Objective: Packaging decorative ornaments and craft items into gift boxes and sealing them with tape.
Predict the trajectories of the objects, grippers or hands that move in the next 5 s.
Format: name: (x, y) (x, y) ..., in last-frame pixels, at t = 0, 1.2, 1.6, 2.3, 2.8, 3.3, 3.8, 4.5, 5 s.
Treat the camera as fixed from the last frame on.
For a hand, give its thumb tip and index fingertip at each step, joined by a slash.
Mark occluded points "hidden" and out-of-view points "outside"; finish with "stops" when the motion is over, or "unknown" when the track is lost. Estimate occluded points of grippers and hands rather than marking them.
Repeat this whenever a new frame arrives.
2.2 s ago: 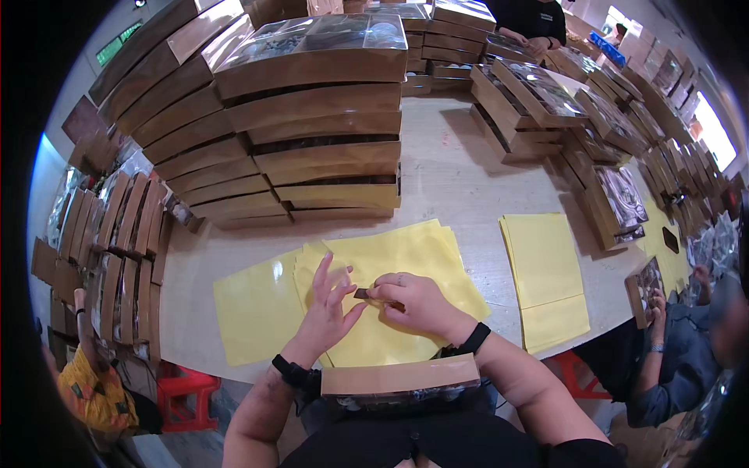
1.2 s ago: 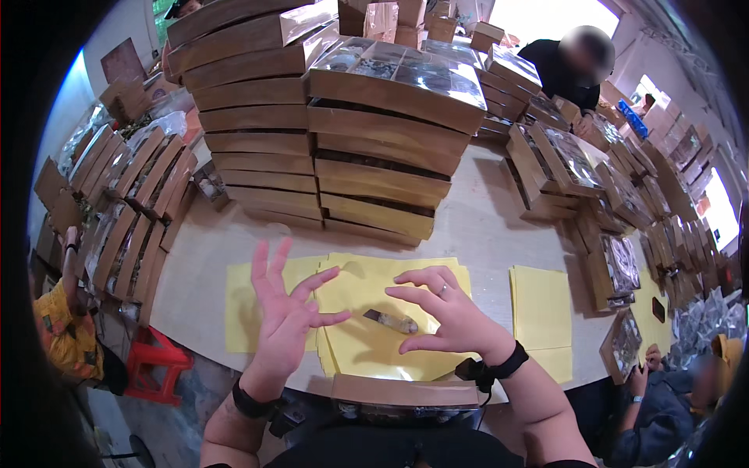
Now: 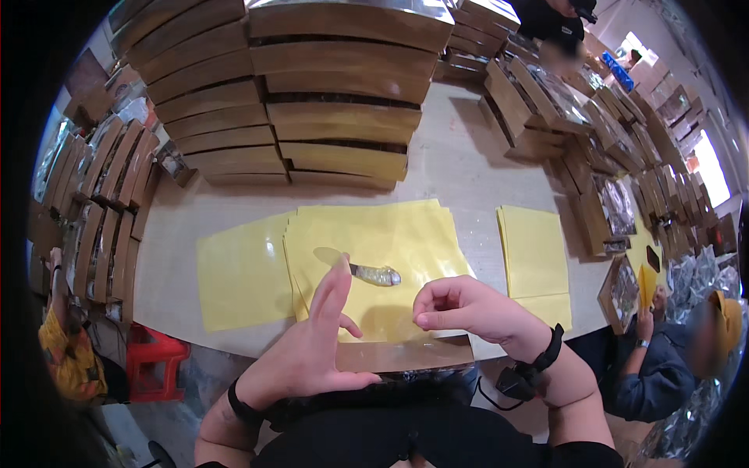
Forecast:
kraft ornament gift box with clear lid: (404, 356) (386, 361) (408, 367) (404, 363) (404, 363) (402, 369) (424, 345) (406, 377) (406, 378)
round clear sealing sticker: (329, 255) hidden (347, 279) (373, 279) (366, 274) (356, 280) (295, 264) (389, 294) (309, 213)
left hand: (371, 383)/(342, 261) (340, 329)/(322, 265) (347, 374)/(334, 281) (368, 354)/(363, 279) (388, 338)/(367, 284) (342, 304)/(343, 284) (360, 406)/(301, 267) (384, 421)/(382, 306) (362, 355)/(319, 241)
right hand: (418, 324)/(418, 322) (421, 391)/(431, 345) (462, 395)/(463, 354) (457, 391)/(459, 351) (448, 392)/(453, 351) (454, 398)/(462, 355) (483, 379)/(478, 323) (429, 411)/(431, 324) (454, 394)/(456, 345)

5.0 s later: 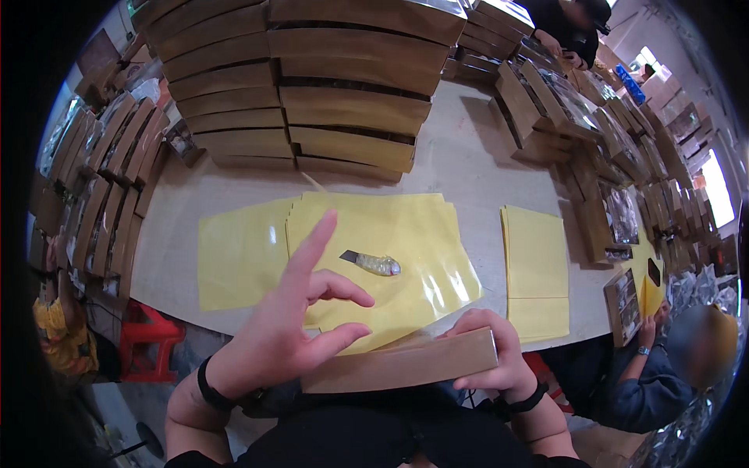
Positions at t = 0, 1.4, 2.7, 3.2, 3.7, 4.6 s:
kraft ornament gift box with clear lid: (400, 365) (403, 346) (438, 362) (424, 364) (425, 358) (399, 276)
round clear sealing sticker: (314, 187) (324, 267) (424, 285) (406, 342) (409, 338) hidden
left hand: (356, 338)/(322, 216) (377, 376)/(331, 260) (384, 394)/(413, 289) (394, 338)/(389, 326) (399, 355)/(394, 312) (296, 283)/(310, 234)
right hand: (448, 386)/(453, 336) (436, 365)/(449, 326) (445, 392)/(440, 323) (439, 388)/(440, 329) (431, 386)/(437, 326) (493, 248)/(486, 219)

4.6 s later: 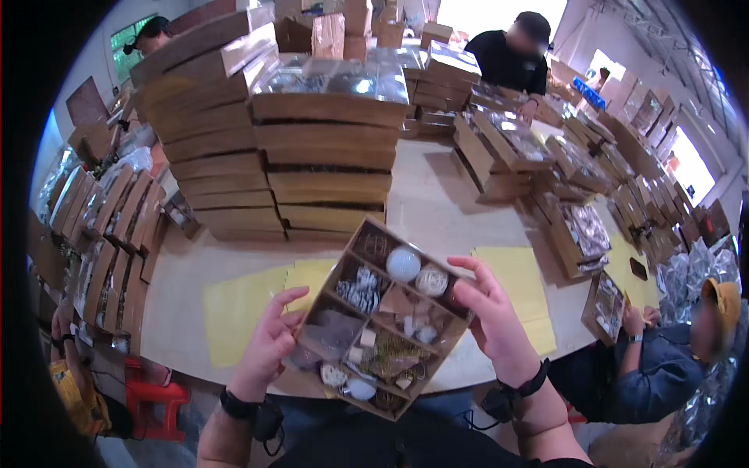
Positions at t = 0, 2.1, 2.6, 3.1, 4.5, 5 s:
kraft ornament gift box with clear lid: (380, 318) (329, 73) stops
kraft ornament gift box with clear lid: hidden (99, 294) (322, 333) (320, 316) (371, 383) (399, 394)
left hand: (299, 333)/(306, 294) (111, 341)/(99, 333) (288, 387)/(273, 333) (300, 367)/(296, 330) (354, 390)/(352, 352) (382, 418)/(394, 372)
right hand: (457, 286)/(450, 263) (529, 214)/(502, 189) (384, 321)/(382, 275) (410, 386)/(417, 322) (414, 415)/(414, 388) (448, 385)/(440, 372)

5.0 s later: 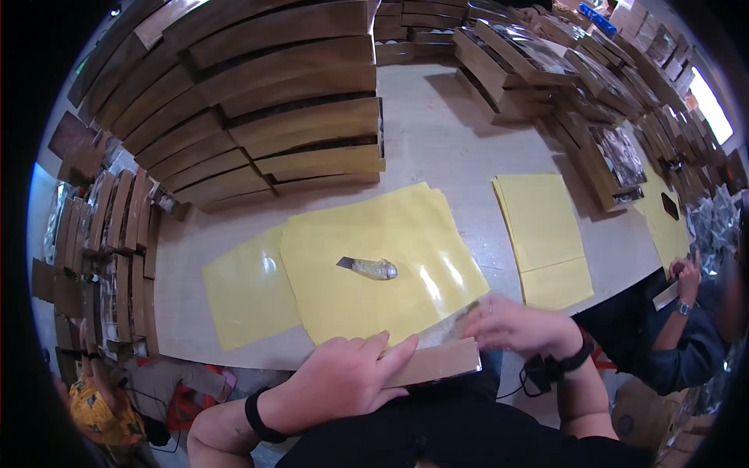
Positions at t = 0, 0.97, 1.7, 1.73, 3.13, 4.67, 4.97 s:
small utility knife with taped handle: (369, 268) (385, 250) (380, 269) (380, 269) (376, 275) (384, 296) (384, 296)
kraft ornament gift box with clear lid: (415, 365) (394, 350) stops
left hand: (398, 394)/(408, 341) (351, 265)/(350, 240) (340, 294)/(332, 259) (343, 298)/(337, 261) (301, 294)/(261, 236) (323, 327)/(232, 220) (381, 379)/(331, 273)
right hand: (473, 347)/(464, 331) (392, 258)/(382, 244) (388, 264)/(379, 259) (387, 266)/(378, 262) (380, 276)/(374, 272) (407, 280)/(411, 273) (412, 316)/(418, 314)

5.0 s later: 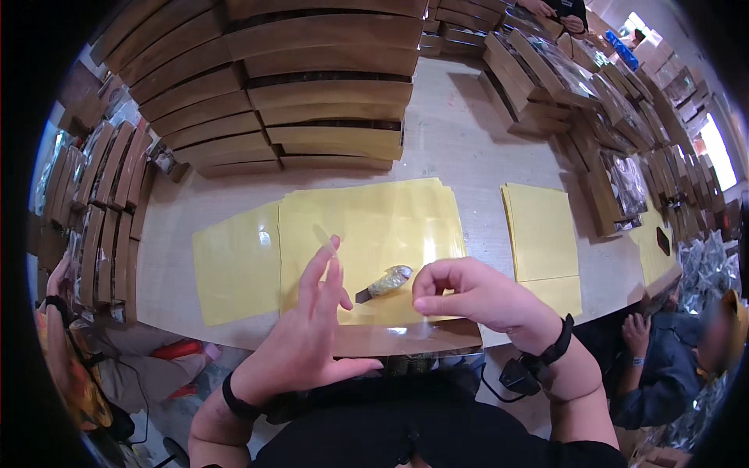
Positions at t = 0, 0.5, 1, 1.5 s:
left hand: (374, 370)/(340, 252) (376, 347)/(308, 244) (388, 337)/(341, 232) (397, 326)/(346, 232)
right hand: (415, 308)/(420, 307) (391, 314)/(401, 308) (418, 300)/(426, 262) (419, 303)/(426, 299)

